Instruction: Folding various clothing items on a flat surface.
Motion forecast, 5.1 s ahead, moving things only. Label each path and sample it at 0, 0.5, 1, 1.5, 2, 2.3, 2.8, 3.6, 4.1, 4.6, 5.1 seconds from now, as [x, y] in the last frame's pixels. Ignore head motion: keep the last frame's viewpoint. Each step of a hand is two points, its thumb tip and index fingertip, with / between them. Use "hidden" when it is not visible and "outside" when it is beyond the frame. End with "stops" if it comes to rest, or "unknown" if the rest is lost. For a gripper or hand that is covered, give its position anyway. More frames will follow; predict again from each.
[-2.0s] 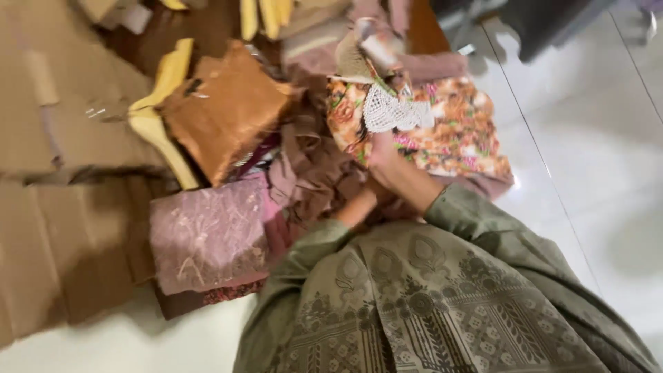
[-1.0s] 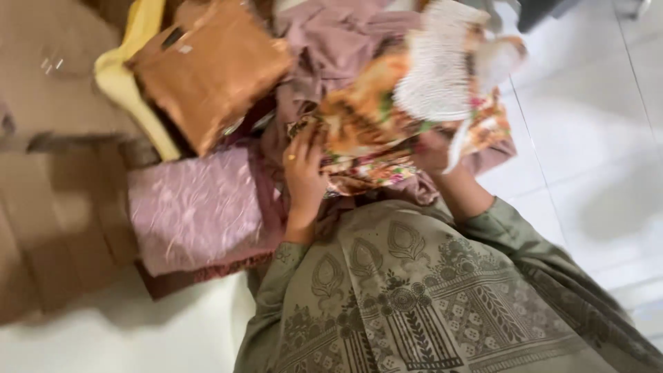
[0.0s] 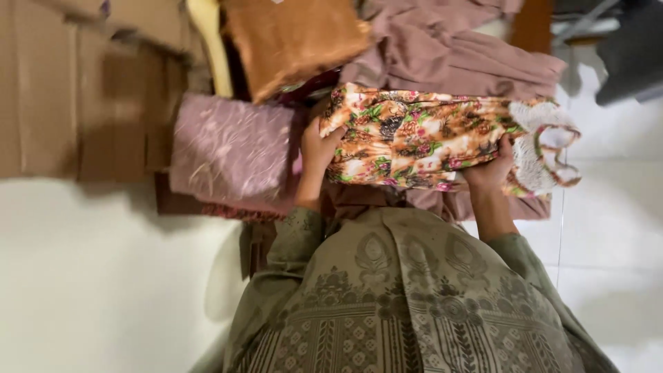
orange floral dress with white lace: [425, 140] [422, 148] [483, 152] [470, 143] [513, 149] [500, 147] [506, 146] [449, 123] [454, 122] [457, 126] [456, 115]
left hand: [343, 128]/[335, 120] [327, 143]/[298, 121] [404, 169]/[402, 141] [364, 147]/[355, 136] [488, 167]/[499, 129] [437, 155]/[416, 134] [450, 147]/[450, 145] [451, 196]/[459, 165] [415, 167]/[420, 159] [405, 103]/[395, 95] [402, 108]/[385, 107]
right hand: [504, 133]/[486, 115] [466, 133]/[450, 123] [591, 160]/[590, 154] [439, 163]/[449, 135] [476, 161]/[466, 148] [476, 174]/[461, 164] [503, 138]/[509, 123] [465, 127]/[470, 120] [493, 148]/[504, 139] [438, 196]/[433, 189] [415, 160]/[426, 136]

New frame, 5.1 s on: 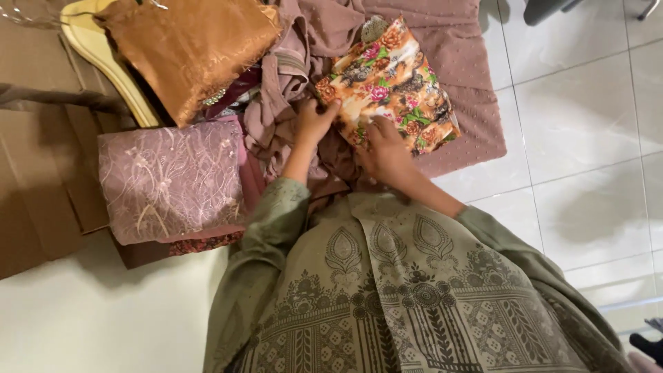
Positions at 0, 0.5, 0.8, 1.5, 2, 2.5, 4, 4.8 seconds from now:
orange floral dress with white lace: [388, 93] [383, 87] [289, 18] [50, 89] outside [62, 47] [93, 25] [93, 25]
dusty pink dotted garment: [451, 67] [451, 67] [451, 67] [451, 67] [451, 67] [451, 67] [306, 67] [313, 81]
left hand: [336, 100]/[320, 103] [372, 131]/[341, 87] [349, 191]/[353, 161] [161, 126]/[130, 118] [110, 58]/[44, 45] [144, 41]/[103, 14] [298, 150]/[291, 126] [299, 158]/[292, 147]
right hand: [363, 150]/[366, 124] [392, 97]/[396, 74] [331, 29]/outside [205, 82]/[151, 77] [153, 46]/[113, 25] [147, 30]/outside [374, 114]/[379, 93] [379, 99]/[386, 85]

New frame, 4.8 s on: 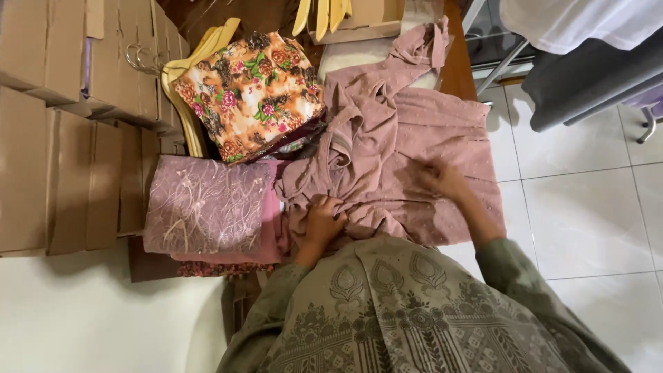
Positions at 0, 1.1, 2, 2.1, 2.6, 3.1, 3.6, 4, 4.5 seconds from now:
dusty pink dotted garment: [394, 155] [430, 174] [451, 38] [420, 47] [362, 101] [344, 58] [386, 115] [399, 126] [440, 124]
left hand: [344, 212]/[340, 202] [341, 190]/[344, 170] outside outside outside [259, 121]/[233, 95] [345, 155]/[342, 118] [299, 194]/[291, 186] [364, 182]/[359, 154]
right hand: [423, 172]/[429, 162] [595, 139]/[586, 145] [615, 72]/[611, 43] [614, 71]/[606, 42] [390, 19]/outside [398, 133]/[396, 108] [414, 194]/[413, 166] [479, 182]/[477, 169] [589, 29]/[586, 29]

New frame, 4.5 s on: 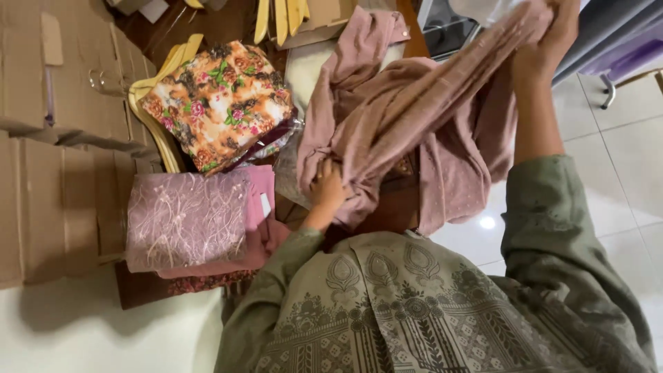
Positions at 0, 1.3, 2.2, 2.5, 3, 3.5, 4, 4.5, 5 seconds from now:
dusty pink dotted garment: [414, 124] [390, 129] [370, 144] [375, 141] [376, 130] [366, 134] [361, 142] [354, 144] [355, 133]
left hand: [349, 186]/[340, 159] [339, 201]/[343, 192] [330, 205]/[322, 187] [333, 208]/[331, 189] [350, 193]/[324, 160] [339, 199]/[310, 172] [286, 196]/[283, 180] [332, 214]/[331, 180] [297, 196]/[301, 187]
right hand: [545, 14]/[542, 14] [531, 80]/[531, 67] [395, 138]/[395, 129] [385, 104]/[388, 97] [354, 189]/[347, 187] [388, 171]/[382, 167] [366, 150]/[365, 132] [349, 203]/[331, 177] [365, 92]/[360, 73]

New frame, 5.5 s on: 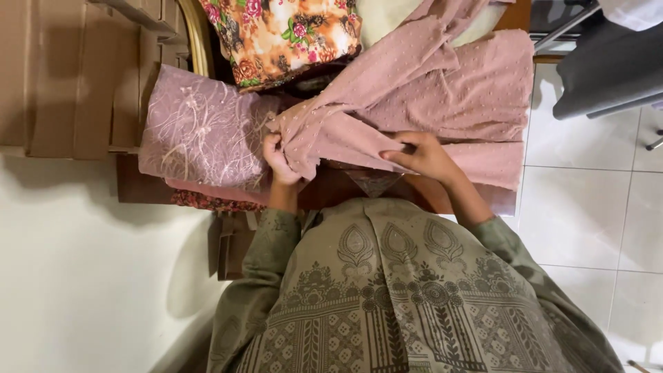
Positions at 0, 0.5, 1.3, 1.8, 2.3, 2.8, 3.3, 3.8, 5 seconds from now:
dusty pink dotted garment: [414, 104] [415, 101] [423, 108] [435, 107] [467, 89] [444, 126] [453, 158] [446, 141] [448, 165]
left hand: [276, 134]/[293, 119] [279, 119]/[284, 96] [343, 124]/[338, 112] [316, 86]/[315, 84] [327, 77]/[329, 79] [267, 123]/[267, 130] [335, 138]/[335, 116] [339, 172]/[325, 143] [320, 194]/[325, 196]
right hand: [389, 157]/[386, 150] [428, 157]/[427, 155] [490, 134]/[491, 127] [557, 133]/[566, 130] outside [633, 175]/[633, 168] [619, 166]/[635, 148] [427, 152]/[423, 136] [434, 119]/[436, 113]

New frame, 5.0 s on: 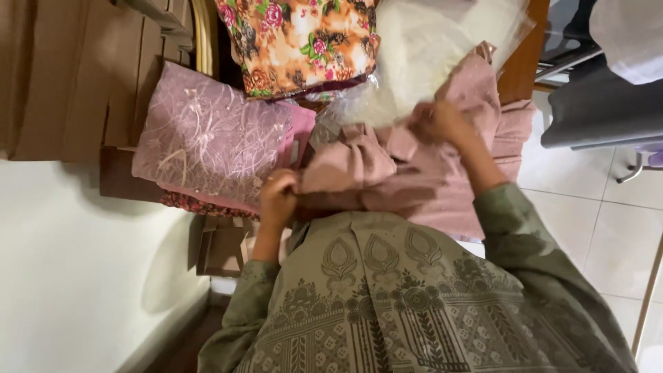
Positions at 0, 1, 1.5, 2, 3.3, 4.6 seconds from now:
dusty pink dotted garment: [425, 166] [428, 115] [422, 104] [423, 115] [425, 113] [430, 117]
left hand: [293, 183]/[297, 186] [321, 195]/[333, 184] [312, 184]/[324, 170] [312, 147]/[299, 126] [332, 163]/[325, 143] [312, 133]/[307, 134]
right hand: [416, 118]/[419, 113] [378, 127]/[384, 112] [360, 93]/[360, 61] [387, 179]/[384, 169] [427, 164]/[435, 139] [442, 118]/[447, 113]

